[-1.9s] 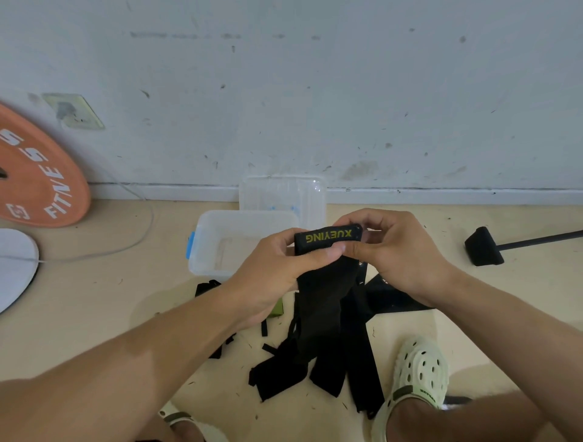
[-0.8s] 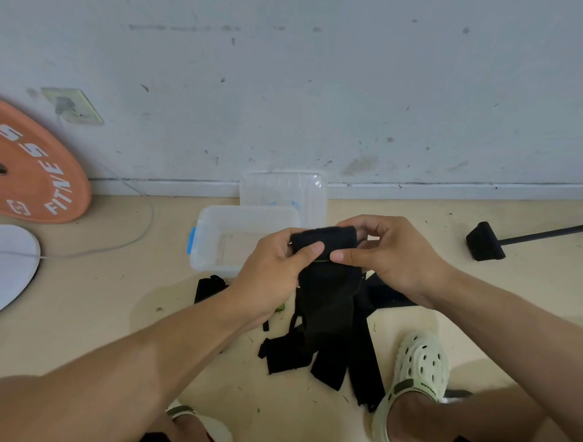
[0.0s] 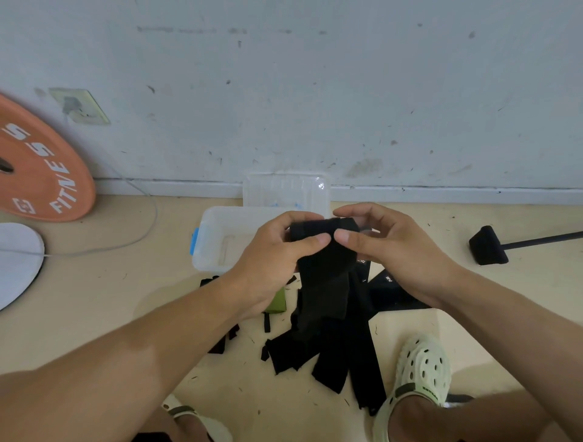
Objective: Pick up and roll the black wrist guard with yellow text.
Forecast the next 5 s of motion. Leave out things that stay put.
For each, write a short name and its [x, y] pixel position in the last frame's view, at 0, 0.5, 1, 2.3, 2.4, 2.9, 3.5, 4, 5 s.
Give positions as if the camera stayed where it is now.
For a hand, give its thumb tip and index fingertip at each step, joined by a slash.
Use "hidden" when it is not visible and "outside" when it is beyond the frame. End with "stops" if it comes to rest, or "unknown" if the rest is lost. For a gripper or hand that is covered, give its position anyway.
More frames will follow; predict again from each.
black wrist guard with yellow text: [324, 255] [326, 255] [327, 267] [329, 256] [330, 256] [321, 263] [321, 258] [324, 253] [325, 248]
left hand: [322, 236]/[322, 222] [332, 244]/[326, 226] [329, 261]/[332, 244] [321, 231]/[324, 223] [320, 231]/[324, 224] [315, 232]/[330, 238] [321, 252]/[317, 232] [314, 217]/[329, 226] [333, 238]/[328, 222]
right hand: [339, 237]/[334, 216] [340, 242]/[340, 212] [336, 253]/[321, 249] [341, 235]/[344, 238] [341, 238]/[352, 234] [333, 255]/[336, 236] [339, 247]/[332, 230] [336, 243]/[347, 223] [342, 236]/[337, 212]

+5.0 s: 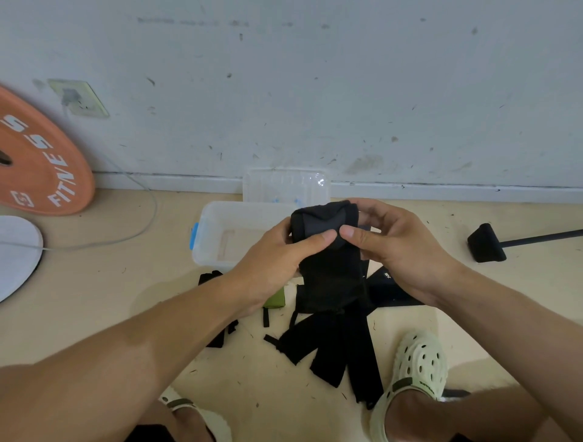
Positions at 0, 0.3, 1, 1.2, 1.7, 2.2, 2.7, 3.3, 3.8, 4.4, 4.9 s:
black wrist guard with yellow text: [326, 242] [325, 246] [319, 249] [316, 251] [316, 252] [322, 250] [322, 244] [324, 243] [325, 242] [325, 243] [324, 247]
left hand: [333, 232]/[328, 216] [330, 238]/[322, 217] [309, 227]/[320, 224] [304, 239]/[314, 221] [311, 226]/[313, 218] [317, 226]/[321, 226] [325, 239]/[324, 216] [322, 237]/[315, 211] [325, 229]/[306, 209] [324, 234]/[324, 224] [327, 260]/[318, 224]
right hand: [343, 230]/[338, 206] [341, 235]/[341, 203] [342, 248]/[335, 220] [341, 233]/[333, 207] [337, 249]/[333, 211] [344, 255]/[338, 219] [340, 235]/[330, 218] [340, 240]/[333, 205] [340, 242]/[337, 207] [341, 259]/[338, 217] [346, 226]/[328, 221]

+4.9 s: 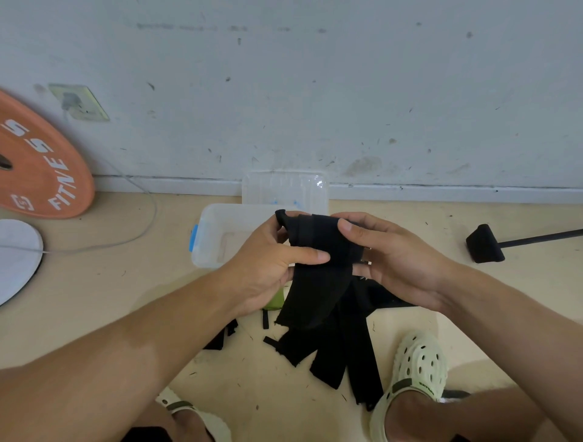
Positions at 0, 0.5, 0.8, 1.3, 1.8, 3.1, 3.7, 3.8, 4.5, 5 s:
black wrist guard with yellow text: [322, 248] [322, 248] [323, 249] [313, 236] [315, 238] [315, 241] [317, 253] [316, 252] [309, 234] [317, 242]
left hand: [325, 261]/[316, 226] [329, 258]/[325, 226] [328, 259]/[319, 218] [318, 252]/[309, 216] [305, 257]/[314, 220] [343, 282]/[309, 212] [334, 252]/[319, 239] [333, 250]/[313, 235] [311, 224]/[309, 227] [328, 225]/[325, 231]
right hand: [343, 227]/[326, 223] [339, 245]/[333, 209] [336, 254]/[335, 203] [349, 256]/[319, 212] [332, 242]/[327, 236] [338, 237]/[326, 223] [345, 249]/[335, 241] [343, 247]/[338, 244] [334, 246]/[339, 249] [305, 268]/[329, 226]

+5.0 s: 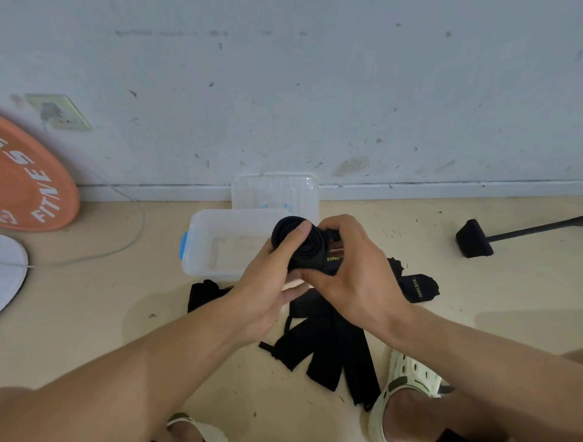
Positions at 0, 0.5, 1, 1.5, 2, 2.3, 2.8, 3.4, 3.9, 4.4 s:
black wrist guard with yellow text: [305, 246] [302, 246] [302, 245] [308, 243] [306, 254] [311, 254] [309, 265] [311, 265] [317, 253] [315, 251]
left hand: [315, 230]/[313, 235] [326, 262]/[307, 218] [334, 265]/[310, 232] [310, 227]/[303, 220] [326, 259]/[291, 250] [302, 214]/[314, 237] [300, 217]/[327, 244] [306, 227]/[336, 258] [319, 233]/[333, 246] [313, 231]/[328, 245]
right hand: [294, 273]/[316, 230] [304, 276]/[320, 238] [306, 275]/[320, 236] [320, 253]/[316, 224] [306, 282]/[301, 237] [306, 282]/[308, 229] [305, 300]/[296, 231] [305, 298]/[300, 245] [306, 287]/[321, 237] [299, 279]/[325, 238]

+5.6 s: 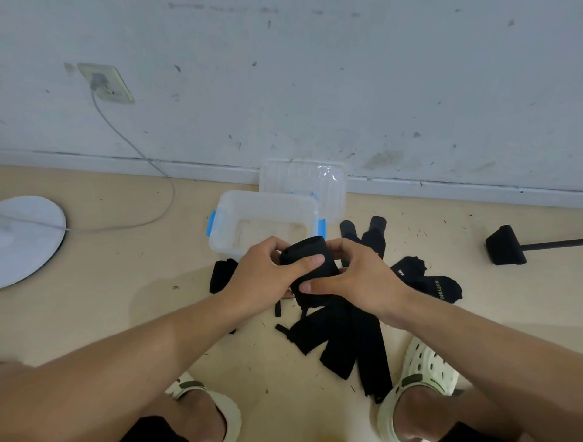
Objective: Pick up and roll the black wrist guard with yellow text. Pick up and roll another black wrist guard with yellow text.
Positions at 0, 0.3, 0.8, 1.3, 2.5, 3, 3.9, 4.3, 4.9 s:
black wrist guard with yellow text: [310, 270] [290, 270] [266, 257] [291, 295] [259, 323] [255, 315] stops
black wrist guard with yellow text: [366, 328] [366, 328] [366, 328] [366, 328] [366, 328] [366, 328] [359, 281] [320, 300] [309, 311]
black wrist guard with yellow text: [433, 289] [433, 289] [433, 289] [433, 289] [433, 289] [433, 289] [433, 289] [433, 289] [373, 282]
left hand: [318, 256]/[301, 253] [303, 256]/[282, 253] [276, 241]/[261, 243] [262, 277]/[271, 282] [243, 351]/[230, 320] [254, 339]/[242, 320] [317, 324]/[314, 314] [315, 293]/[308, 304] [299, 325]/[300, 315]
right hand: [302, 288]/[311, 251] [282, 288]/[289, 258] [259, 275]/[271, 248] [283, 304]/[297, 283] [250, 317]/[273, 315] [251, 315]/[270, 313] [354, 295]/[370, 279] [319, 322]/[317, 325] [365, 298]/[367, 274]

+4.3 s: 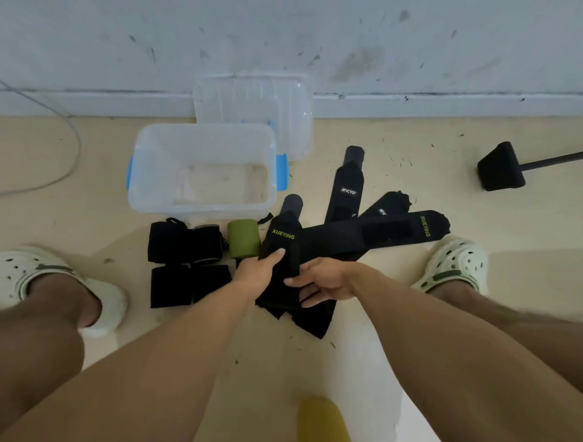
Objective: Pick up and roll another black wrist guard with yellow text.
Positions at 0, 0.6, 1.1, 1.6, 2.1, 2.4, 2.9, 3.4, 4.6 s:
black wrist guard with yellow text: [280, 264] [266, 276] [283, 281] hidden hidden hidden [28, 287] [171, 212] hidden
black wrist guard with yellow text: [360, 235] [354, 235] [385, 229] hidden [383, 203] [321, 161] [304, 151] [457, 295] [443, 246]
left hand: [279, 250]/[274, 262] [263, 289]/[266, 276] [271, 261]/[279, 246] [256, 141]/[268, 63] [297, 163]/[299, 94] [234, 136]/[235, 67] [194, 153]/[198, 118] [230, 141]/[164, 90] [285, 186]/[296, 164]
right hand: [287, 283]/[287, 286] [342, 246]/[344, 217] [372, 205]/[368, 201] [456, 316]/[420, 288] [305, 182]/[353, 132] [399, 202]/[411, 178] [401, 164]/[434, 149] [301, 232]/[330, 217] [313, 78]/[327, 105]

